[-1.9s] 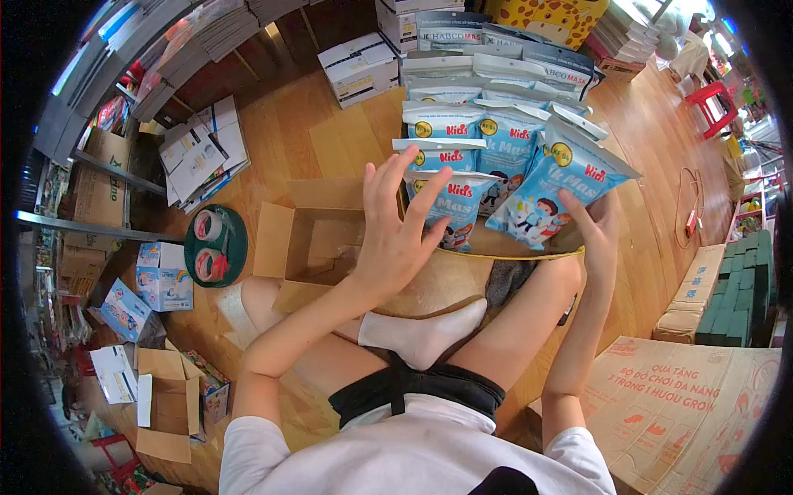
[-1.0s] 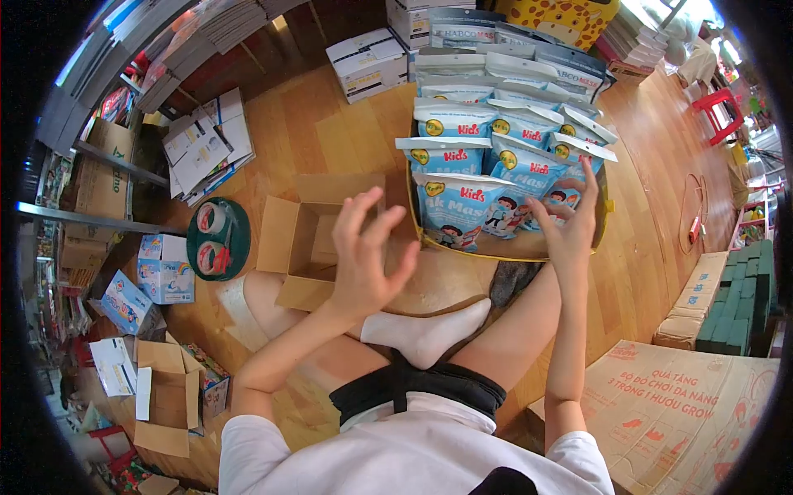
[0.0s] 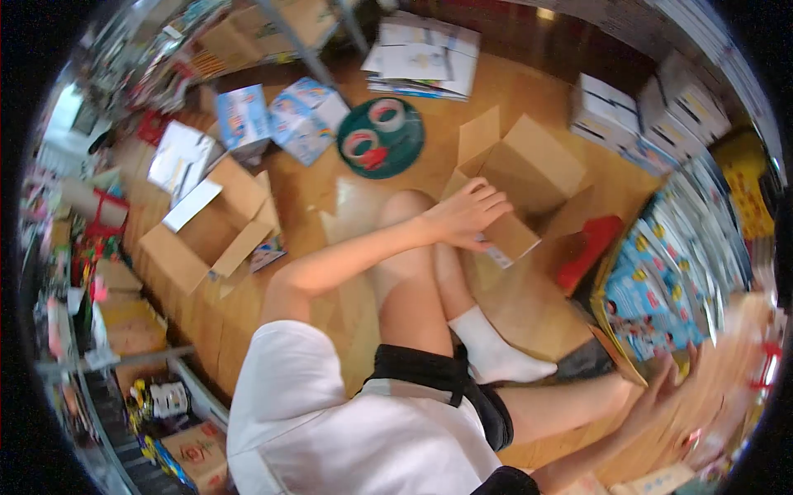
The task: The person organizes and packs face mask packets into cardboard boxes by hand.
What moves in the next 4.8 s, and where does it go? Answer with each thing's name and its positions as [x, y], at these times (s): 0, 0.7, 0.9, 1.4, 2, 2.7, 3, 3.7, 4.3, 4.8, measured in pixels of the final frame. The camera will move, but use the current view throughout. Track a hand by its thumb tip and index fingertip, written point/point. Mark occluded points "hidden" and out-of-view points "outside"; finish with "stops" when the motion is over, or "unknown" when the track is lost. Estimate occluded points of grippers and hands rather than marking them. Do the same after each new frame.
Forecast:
white cardboard box with brown interior: [520, 183] [150, 129] [166, 139] stops
white cardboard box with brown interior: [605, 111] [605, 111] [605, 111] [605, 111] [600, 122] [512, 247] [511, 249] [513, 251] [509, 244] [519, 254]
left hand: [490, 245]/[506, 206] [196, 126]/[165, 121] [217, 123]/[188, 110] [564, 117]/[571, 85] [592, 135]/[597, 102] [479, 270]/[507, 237] [474, 271]/[504, 240] [472, 275]/[498, 243] [470, 274]/[483, 247] [459, 309]/[466, 292]
right hand: [673, 358]/[697, 346] [656, 343]/[681, 324] [648, 340]/[679, 322] [594, 337]/[626, 313] [553, 337]/[562, 318] [528, 256]/[539, 225] [529, 259]/[535, 220] [544, 265]/[535, 217] [544, 256]/[545, 225] [568, 215]/[568, 206]

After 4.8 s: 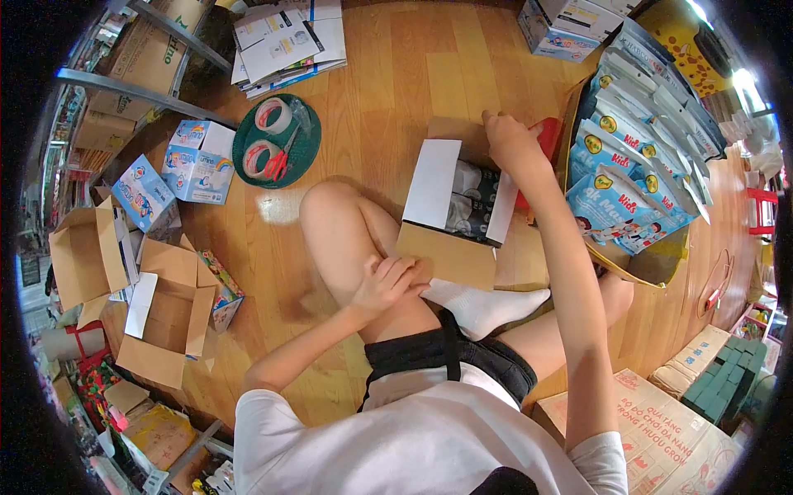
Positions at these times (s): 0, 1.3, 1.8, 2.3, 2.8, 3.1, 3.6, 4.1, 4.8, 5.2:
white cardboard box with brown interior: [458, 200] [446, 192] [446, 195] [449, 198] [444, 197] [442, 202] [404, 188] [177, 141] [349, 400] [349, 400]
grey-white Habco mask packet: [471, 213] [437, 208] [434, 207] [437, 210] [435, 210] [436, 213] [489, 209] [544, 295] [557, 308] [546, 318]
grey-white Habco mask packet: [473, 182] [462, 174] [461, 174] [461, 171] [456, 172] [431, 174] [448, 158] [460, 156] [525, 218] [473, 205]
left hand: [421, 284]/[419, 265] [442, 246]/[396, 194] unknown
right hand: [496, 139]/[492, 128] [417, 174]/[421, 171] [420, 170]/[425, 176] [427, 171]/[428, 181] [414, 177]/[421, 186] [422, 185]/[429, 186] [502, 155]/[493, 155] [598, 274]/[596, 221] [598, 262]/[590, 231] [542, 293]/[549, 277]

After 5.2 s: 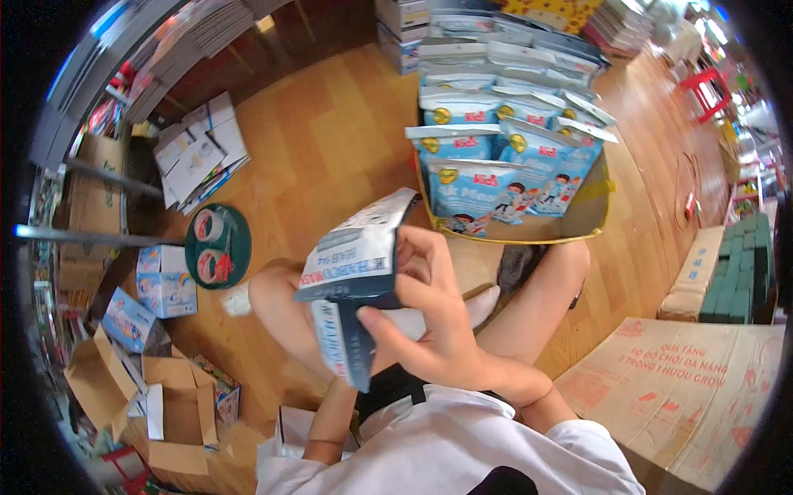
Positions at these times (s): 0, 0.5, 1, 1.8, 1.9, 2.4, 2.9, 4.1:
grey-white Habco mask packet: [347, 334] [525, 290] [645, 189] [578, 185] [579, 185] [583, 173] [587, 161] [593, 164]
grey-white Habco mask packet: [359, 247] [348, 367] [430, 376] [433, 298] [445, 280] [592, 185] [594, 213] [583, 203]
left hand: [384, 315]/[341, 300] [340, 382]/[336, 335] [475, 372]/[471, 328] [466, 298]/[454, 255] [494, 279]/[471, 227] [617, 195]/[606, 175] [601, 223]/[591, 196] [425, 217]/[412, 195]
right hand: [372, 311]/[372, 295] [592, 284]/[583, 277] [704, 191]/[700, 175] [630, 169]/[624, 162] [631, 169]/[624, 164] [642, 167]/[627, 163] [659, 180]/[629, 163] [604, 206]/[585, 197]

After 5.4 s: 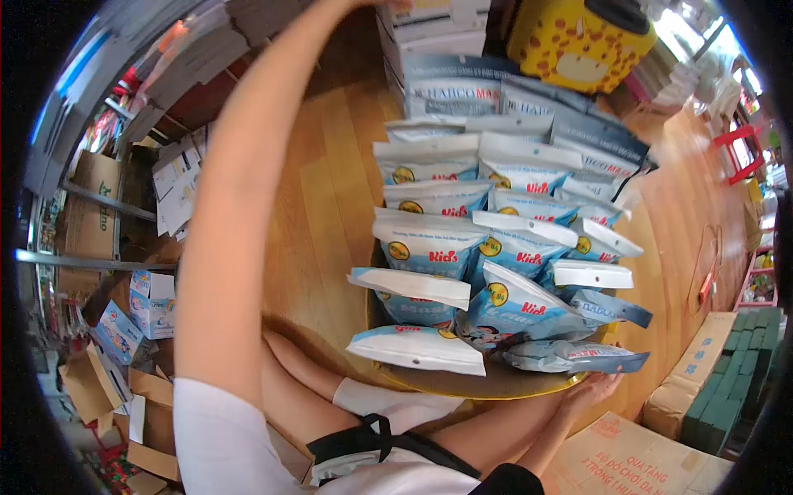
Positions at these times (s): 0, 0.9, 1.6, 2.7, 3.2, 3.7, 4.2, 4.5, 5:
white cardboard box with brown interior: hidden [362, 43] [308, 357] [306, 360] [284, 362] [292, 339] [307, 333] stops
blue Kids mask packet: hidden hidden hidden hidden hidden [302, 323] [302, 323] [302, 323] [334, 290]
blue Kids mask packet: hidden hidden hidden hidden hidden [255, 381] [255, 381] [255, 381] [309, 337]

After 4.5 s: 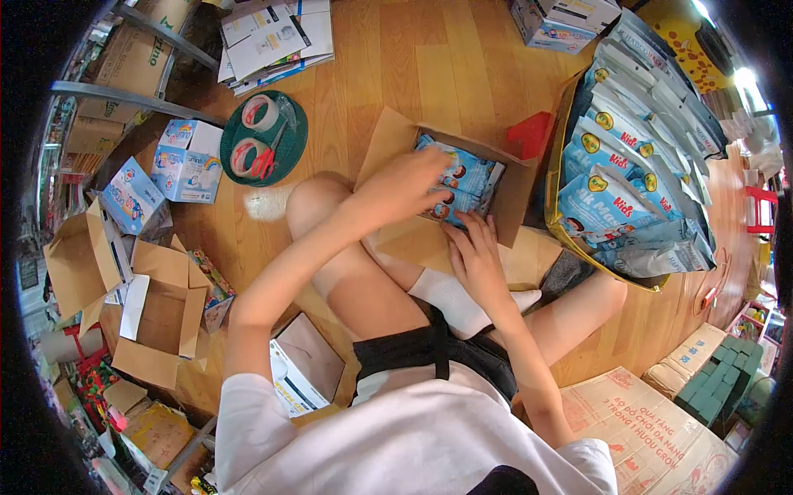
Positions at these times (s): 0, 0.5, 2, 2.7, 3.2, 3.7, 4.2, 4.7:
white cardboard box with brown interior: [452, 183] [444, 183] [440, 168] [424, 136] stops
blue Kids mask packet: [465, 168] [446, 162] [398, 161] [485, 230] [549, 297] [581, 343] [733, 291] [680, 271]
blue Kids mask packet: [452, 207] [435, 194] [413, 227] [635, 413] [658, 406] [632, 389] [654, 370] [645, 358]
left hand: [444, 194]/[445, 165] [484, 196]/[484, 174] [378, 170]/[387, 158] [528, 303]/[534, 269] [522, 356]/[533, 300] [605, 335]/[613, 321] [745, 257]/[742, 242] [664, 263]/[691, 250]
right hand: [456, 245]/[451, 225] [459, 257]/[458, 236] [459, 210]/[470, 173] [497, 274]/[527, 227] [542, 340]/[566, 300] [573, 365]/[576, 331] [605, 368]/[612, 340] [592, 354]/[602, 327]

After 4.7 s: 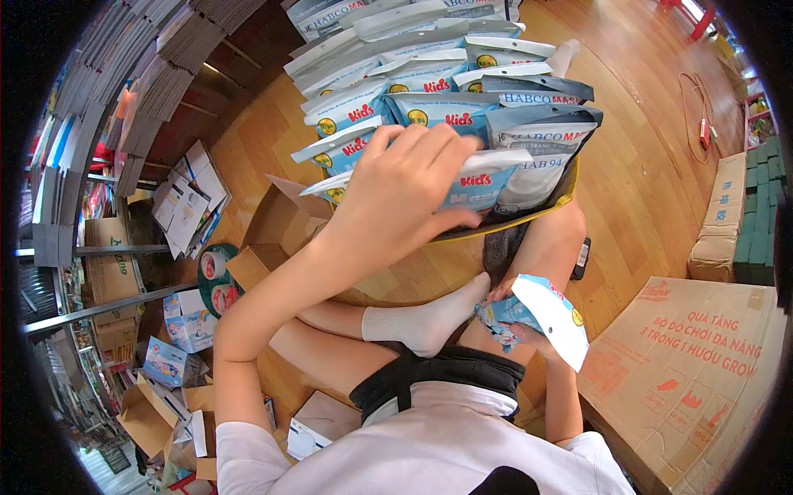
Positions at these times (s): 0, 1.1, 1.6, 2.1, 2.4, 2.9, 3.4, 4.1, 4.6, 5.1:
white cardboard box with brown interior: [279, 229] [279, 229] [279, 229] [279, 229] [279, 229] [279, 229] [279, 229] [292, 236] [249, 302] outside
blue Kids mask packet: [477, 188] [460, 196] [454, 173] [462, 157] [453, 164] [454, 150] [416, 152] hidden hidden hidden
blue Kids mask packet: [533, 318] [553, 316] [504, 231] [476, 207] [476, 206] [466, 195] [445, 192] [442, 200] stops
left hand: [470, 191]/[476, 146] [442, 172]/[456, 160] [439, 158]/[453, 141] [442, 166]/[449, 129] [439, 170]/[434, 151] [429, 157]/[436, 134] [383, 159]/[374, 102] [247, 254]/[244, 260] [204, 312]/[208, 318] outside
right hand: [503, 329]/[507, 290] [550, 347]/[551, 272] [508, 217]/[499, 160] [482, 223]/[485, 177] [492, 220]/[489, 181] [471, 210]/[485, 169] [477, 179]/[489, 162] [515, 257]/[523, 213] [366, 290]/[352, 276] [385, 282]/[378, 277]

